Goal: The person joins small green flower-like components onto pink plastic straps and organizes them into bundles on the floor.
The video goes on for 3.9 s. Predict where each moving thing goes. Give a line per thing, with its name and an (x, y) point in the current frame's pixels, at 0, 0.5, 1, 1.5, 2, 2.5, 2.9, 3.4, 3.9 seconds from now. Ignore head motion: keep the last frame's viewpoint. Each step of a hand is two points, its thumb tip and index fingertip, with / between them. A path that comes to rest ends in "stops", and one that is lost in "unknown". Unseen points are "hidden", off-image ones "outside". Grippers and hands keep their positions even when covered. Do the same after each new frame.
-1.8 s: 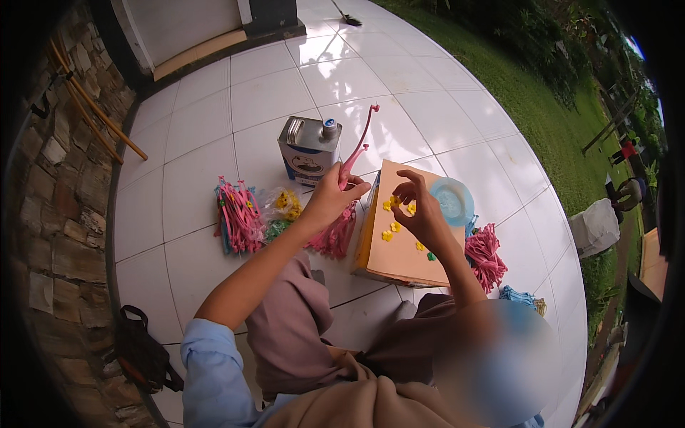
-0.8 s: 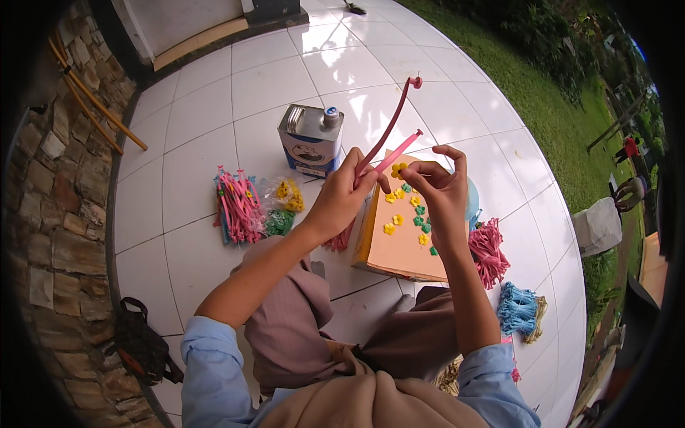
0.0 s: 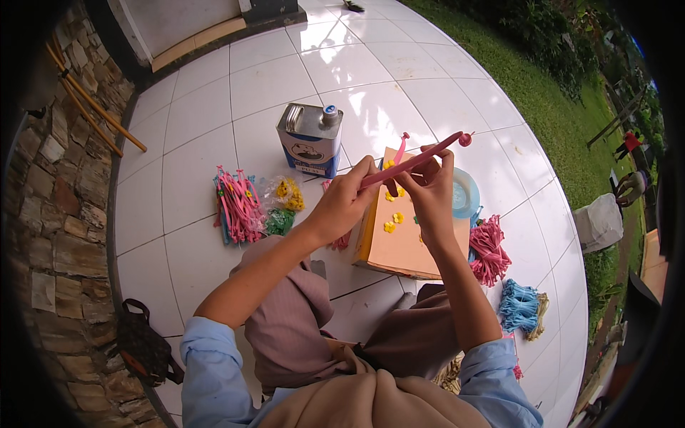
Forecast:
pair of pink plastic straps: (369, 180) (372, 178) (333, 132) (347, 209) (344, 159) (334, 153) (334, 168) (360, 171) (353, 178)
small yellow flower: (390, 166) (392, 165) (348, 114) hidden hidden hidden hidden hidden hidden
small green flower: hidden hidden (400, 190) (400, 190) (408, 185) (411, 182) (422, 150) (395, 159) (384, 165)
left hand: (381, 181)/(372, 184) (381, 180)/(370, 183) (347, 119)/(345, 126) (340, 178)/(354, 157) (339, 163)/(340, 160) (332, 149)/(343, 151) (340, 151)/(350, 168) (365, 161)/(370, 179) (378, 173)/(373, 172)
right hand: (394, 168)/(421, 149) (390, 166)/(426, 135) (352, 189)/(374, 156) (364, 187)/(372, 158) (414, 189)/(413, 174) (414, 182)/(414, 170) (428, 152)/(424, 140) (405, 164)/(416, 139) (394, 172)/(415, 142)

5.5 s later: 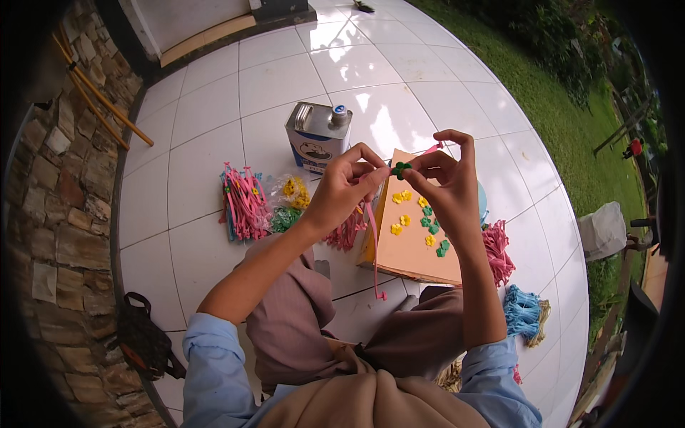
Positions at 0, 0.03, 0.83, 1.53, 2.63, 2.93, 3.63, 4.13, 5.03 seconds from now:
pair of pink plastic straps: (369, 187) (369, 187) (368, 189) (369, 191) (239, 193) (236, 186) hidden hidden hidden
small green flower: (400, 170) (400, 170) (400, 171) (385, 173) (227, 189) (225, 186) hidden hidden hidden
pair of pink plastic straps: hidden hidden hidden hidden hidden hidden (339, 208) (348, 202) (432, 193)
left hand: (386, 170)/(380, 171) (386, 171)/(380, 172) (384, 173)/(377, 175) (372, 176)/(367, 173) (246, 198)/(243, 194) (253, 195)/(245, 185) (332, 218)/(337, 199) (338, 189)/(342, 185) (401, 191)/(394, 182)
right hand: (406, 173)/(435, 141) (406, 173)/(434, 141) (388, 175)/(409, 140) (390, 175)/(398, 143) (251, 208)/(251, 188) (277, 200)/(273, 185) (342, 223)/(349, 215) (340, 185)/(353, 176) (479, 206)/(497, 186)

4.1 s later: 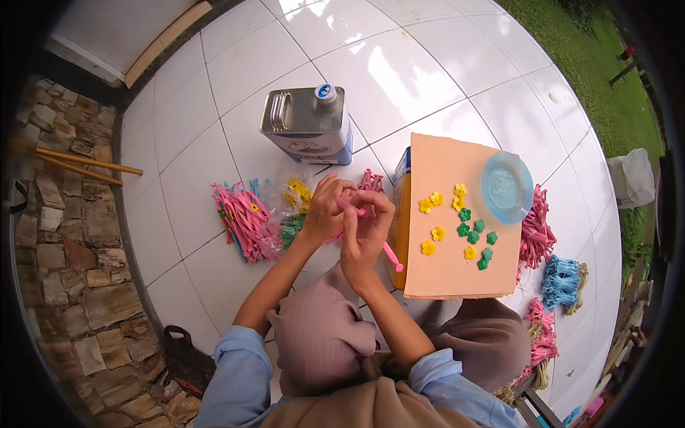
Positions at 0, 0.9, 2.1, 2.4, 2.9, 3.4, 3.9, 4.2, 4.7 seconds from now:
pair of pink plastic straps: (362, 216) (483, 248) (403, 185) (393, 182) (399, 186) (408, 191) (405, 212) (408, 214) (402, 217)
small yellow flower: (438, 233) (438, 233) (439, 230) (450, 227) (474, 235) (516, 250) (488, 241) (480, 237) (473, 238)
left hand: (348, 192)/(352, 185) (435, 239)/(423, 229) (420, 193)/(394, 201) (427, 191)/(394, 198) (438, 205)/(397, 204) (429, 189)/(423, 180) (443, 201)/(401, 213) (447, 204)/(403, 225) (449, 212)/(400, 231)
right hand: (346, 207)/(361, 192) (547, 264)/(573, 233) (439, 229)/(434, 213) (444, 217)/(456, 179) (454, 240)/(459, 223) (509, 213)/(558, 175) (486, 209)/(527, 173) (479, 204)/(520, 171) (470, 199)/(521, 167)

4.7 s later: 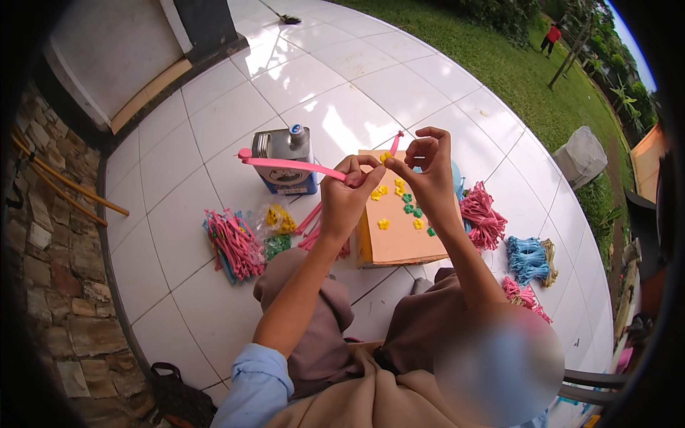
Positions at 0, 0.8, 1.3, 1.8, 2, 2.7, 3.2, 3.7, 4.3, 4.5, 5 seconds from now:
pair of pink plastic straps: (353, 178) (347, 176) (337, 174) (349, 165) (322, 141) (366, 198) (332, 191) (347, 190) (348, 194) (356, 196) (359, 200)
small yellow flower: (386, 158) (380, 155) (366, 158) (370, 143) (341, 110) hidden hidden hidden hidden hidden hidden
small green flower: (407, 198) (407, 198) (407, 198) (407, 198) (407, 198) hidden hidden (405, 198) (384, 185) (388, 182) (390, 184)
left hand: (381, 171)/(353, 185) (374, 167)/(348, 182) (360, 166)/(339, 181) (358, 161)/(346, 160) (323, 123)/(324, 123) (357, 201)/(360, 187) (309, 151)/(332, 161) (353, 183)/(359, 193) (375, 193)/(371, 188) (370, 188)/(367, 188) (374, 187)/(373, 187)
right hand: (390, 158)/(417, 135) (390, 148)/(423, 126) (414, 137)/(444, 125) (386, 144)/(420, 122) (341, 188)/(361, 151) (403, 197)/(400, 162) (392, 200)/(387, 191) (404, 207)/(404, 192) (392, 187)/(399, 160) (395, 182)/(404, 153) (397, 182)/(408, 150)

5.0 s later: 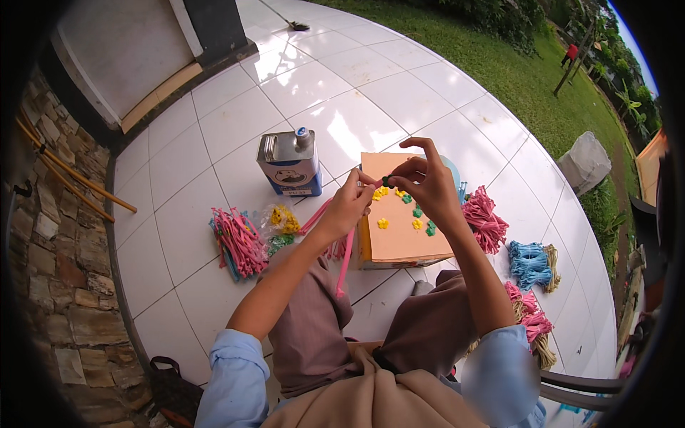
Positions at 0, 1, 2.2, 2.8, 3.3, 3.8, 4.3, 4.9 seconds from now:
pair of pink plastic straps: (359, 198) (357, 198) (298, 163) (234, 216) (238, 230) (238, 230) hidden hidden
small green flower: (387, 182) (382, 182) (316, 175) (237, 219) (235, 228) (235, 228) hidden hidden
pair of pink plastic straps: hidden hidden hidden hidden hidden (329, 218) (321, 171) (364, 163)
left hand: (373, 186)/(372, 186) (377, 186)/(369, 186) (306, 162)/(294, 146) (228, 199)/(213, 191) (279, 207)/(276, 198) (323, 226)/(322, 214) (301, 186)/(291, 172) (349, 146)/(360, 137)
right hand: (394, 180)/(404, 149) (389, 176)/(400, 138) (342, 145)/(339, 129) (243, 236)/(239, 216) (311, 211)/(310, 202) (328, 221)/(336, 212) (337, 173)/(357, 151) (379, 178)/(397, 141)

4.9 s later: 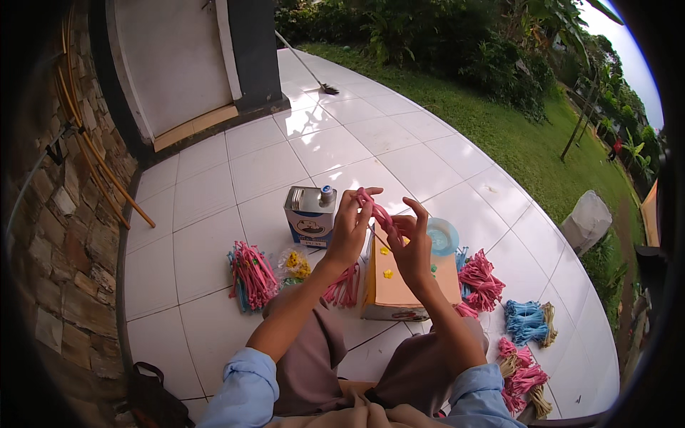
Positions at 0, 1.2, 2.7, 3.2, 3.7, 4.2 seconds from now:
pair of pink plastic straps: (379, 214) (370, 216) (392, 223) (384, 220) (381, 216) (370, 244)
left hand: (369, 199)/(378, 193) (358, 203)/(358, 189) (370, 209)/(376, 213) (380, 215)/(382, 214) (348, 213)/(342, 196) (356, 242)/(365, 230)
right hand: (390, 227)/(406, 199) (379, 229)/(404, 193) (401, 214)/(415, 193) (391, 217)/(404, 194) (387, 235)/(397, 207) (393, 250)/(396, 210)

